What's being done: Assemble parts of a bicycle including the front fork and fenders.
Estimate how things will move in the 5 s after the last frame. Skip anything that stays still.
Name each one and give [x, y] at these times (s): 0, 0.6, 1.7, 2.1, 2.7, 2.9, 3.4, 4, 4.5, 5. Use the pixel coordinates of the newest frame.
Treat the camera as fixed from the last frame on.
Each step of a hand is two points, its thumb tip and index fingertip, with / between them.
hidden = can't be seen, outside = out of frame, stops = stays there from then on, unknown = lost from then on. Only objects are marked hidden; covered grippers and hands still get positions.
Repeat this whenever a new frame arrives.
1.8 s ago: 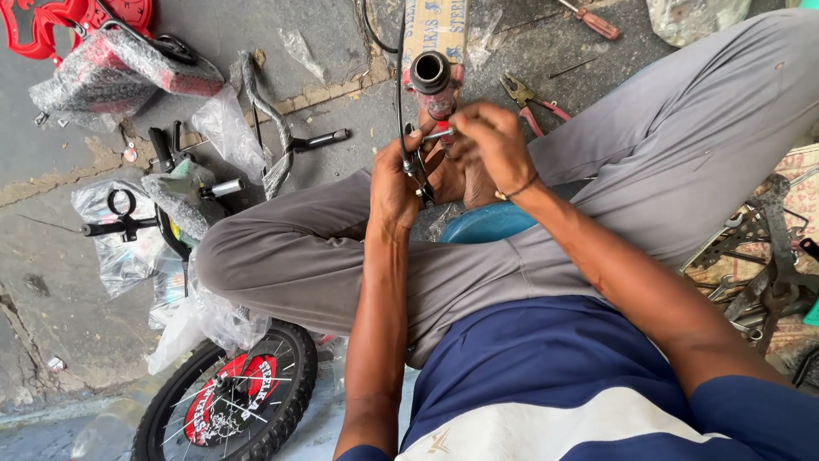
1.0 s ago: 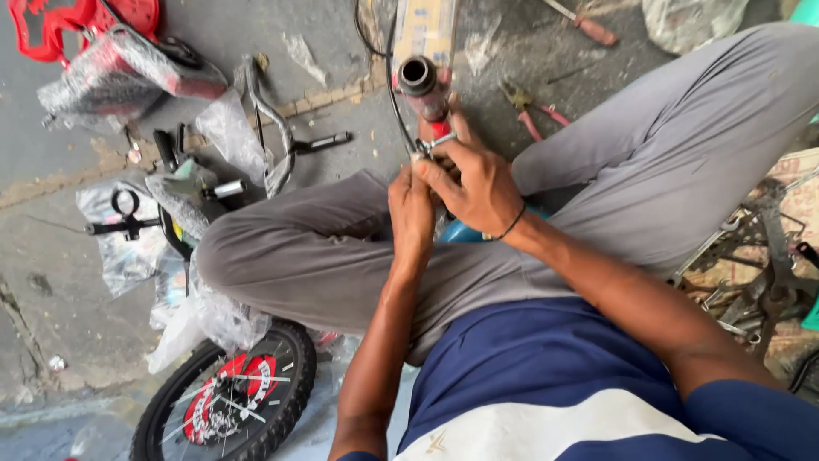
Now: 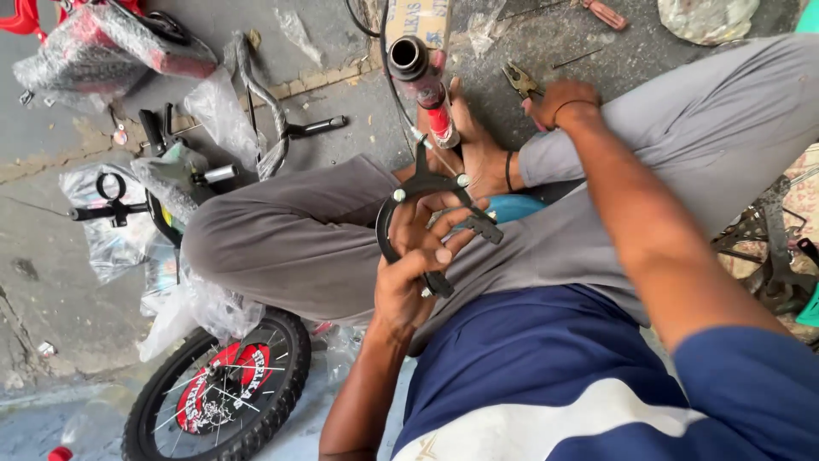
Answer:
black brake caliper: [422, 192] [425, 205] [430, 224] [413, 216] [408, 215] [414, 219] [372, 203] [395, 216] [394, 212] [390, 224]
pink-handled pliers: [527, 90] [535, 72] [528, 234] [514, 192] [512, 246] [510, 232] [588, 136] [537, 84] stops
black brake cable: [386, 70] [408, 73] [454, 108] [438, 107] [437, 114] [445, 114] [395, 100] [410, 103] [417, 105] [390, 124]
cardboard-wrapped red bicycle frame with fork: [413, 58] [413, 58] [413, 58] [413, 58] [413, 58] [413, 58] [413, 58] [448, 71] [463, 74] [421, 76]
left hand: [441, 261]/[440, 183] [460, 270]/[441, 203] [452, 265]/[435, 185] [422, 234]/[424, 189] [404, 254]/[418, 185] [406, 257]/[422, 188] [357, 239]/[372, 187] [384, 249]/[395, 198] [379, 242]/[403, 203] [378, 249]/[392, 201]
right hand: [522, 96]/[550, 94] [533, 70]/[543, 75] [561, 249]/[545, 271] [563, 200]/[591, 171] [578, 270]/[532, 290] [584, 250]/[538, 277] [599, 155]/[616, 143] [439, 114]/[459, 78] [450, 132]/[462, 115] [427, 132]/[435, 82]

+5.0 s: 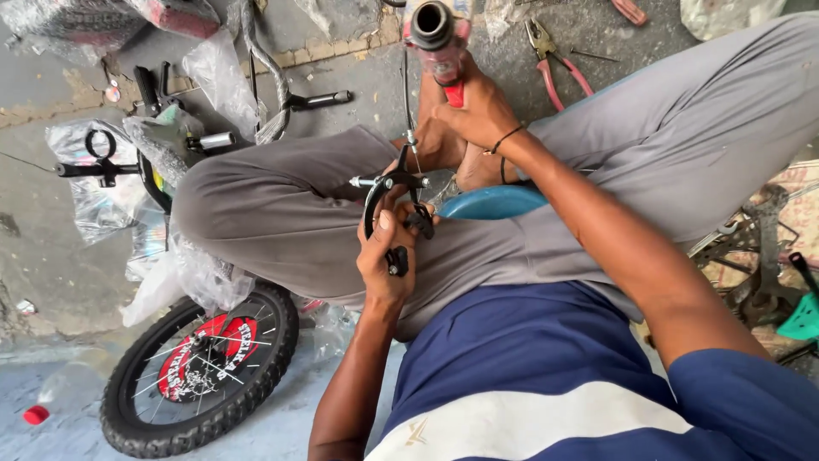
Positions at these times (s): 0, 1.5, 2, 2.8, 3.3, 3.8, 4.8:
black brake caliper: [394, 190] [391, 191] [380, 188] [395, 224] [401, 234] [376, 152] [349, 61]
black brake cable: [406, 79] [385, 85] [401, 75] [370, 82] [370, 82] [370, 82] [369, 95]
cardboard-wrapped red bicycle frame with fork: [438, 38] [409, 43] [409, 43] [409, 43] [409, 43] [414, 8] outside
left hand: [382, 213]/[397, 168] [410, 212]/[391, 160] [402, 214]/[401, 193] [423, 282]/[392, 187] [423, 290]/[397, 195] [261, 40]/outside [408, 59]/[398, 27]
right hand: [434, 107]/[446, 56] [424, 180]/[426, 170] [389, 98]/[393, 116] [453, 219]/[438, 179] [439, 177]/[443, 173] [379, 27]/outside [424, 24]/outside

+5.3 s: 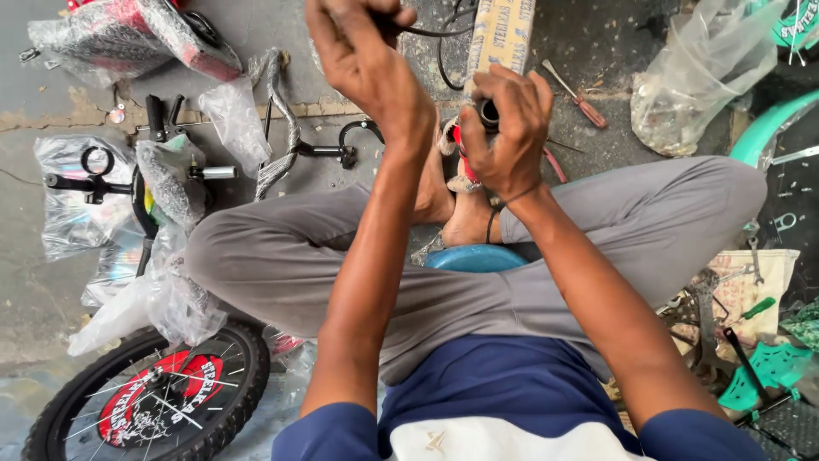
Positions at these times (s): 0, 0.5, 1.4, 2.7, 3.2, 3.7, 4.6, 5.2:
black brake cable: [433, 32] [443, 108] [175, 178] hidden hidden hidden outside outside
cardboard-wrapped red bicycle frame with fork: [493, 83] [504, 95] [516, 95] [520, 112] [504, 115] [532, 117] outside outside
left hand: [345, 4]/outside [360, 158]/[381, 142] [388, 135]/[369, 59] [484, 192]/[480, 140] [499, 181]/[471, 136] [494, 181]/[461, 131] outside/[534, 61] [487, 14]/[494, 68]
right hand: [465, 112]/[478, 91] [482, 124]/[501, 106] [502, 116]/[517, 90] [510, 118]/[517, 116] [501, 105]/[510, 98] [512, 174]/[507, 168] [594, 36]/[620, 38] [537, 25]/[556, 20]

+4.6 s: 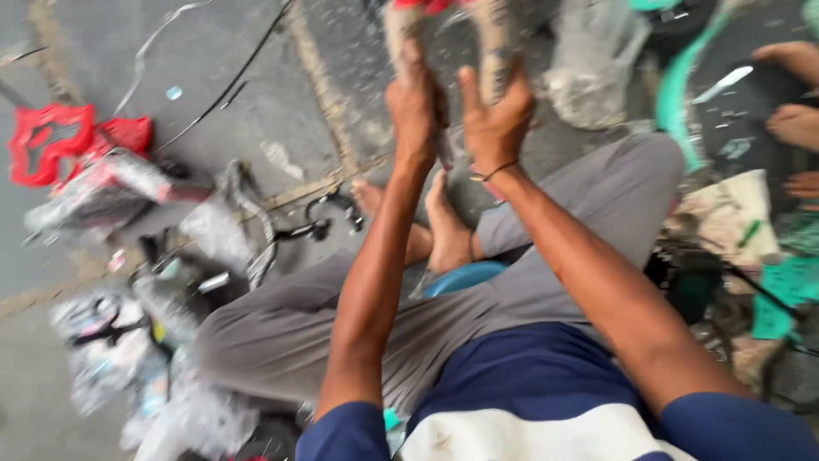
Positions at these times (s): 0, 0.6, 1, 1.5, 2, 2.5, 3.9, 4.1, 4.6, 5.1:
pink-handled pliers: [465, 193] [465, 193] [465, 193] [465, 193] [465, 193] hidden [493, 203] [491, 190] [481, 191] [481, 199]
cardboard-wrapped red bicycle frame with fork: [448, 19] [394, 44] [350, 64] [314, 140] [350, 154] [340, 158] [351, 73] stops
left hand: [413, 58]/[435, 101] [378, 82]/[404, 117] [306, 118]/[321, 109] [288, 149]/[298, 139] [319, 165]/[312, 177] [352, 173]/[353, 176] [429, 170]/[400, 156] [424, 173]/[396, 159] [447, 176]/[430, 158] [425, 168]/[424, 160]
right hand: [469, 71]/[490, 65] [430, 72]/[443, 64] [412, 117]/[433, 122] [418, 138]/[425, 132] [504, 161]/[504, 126] [484, 151]/[490, 131] [510, 225]/[505, 211] [504, 205]/[504, 198] [494, 205]/[494, 201] [499, 209]/[499, 210]

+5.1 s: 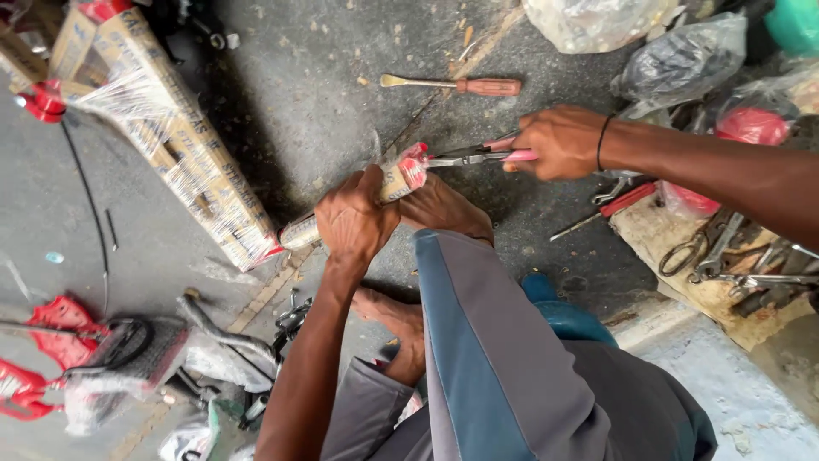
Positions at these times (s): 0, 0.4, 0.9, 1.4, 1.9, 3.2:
right hand: [516, 171]/[515, 159] [511, 166]/[536, 158] [492, 160]/[528, 152] [500, 156]/[523, 150] [512, 172]/[536, 165] [510, 182]/[498, 156]

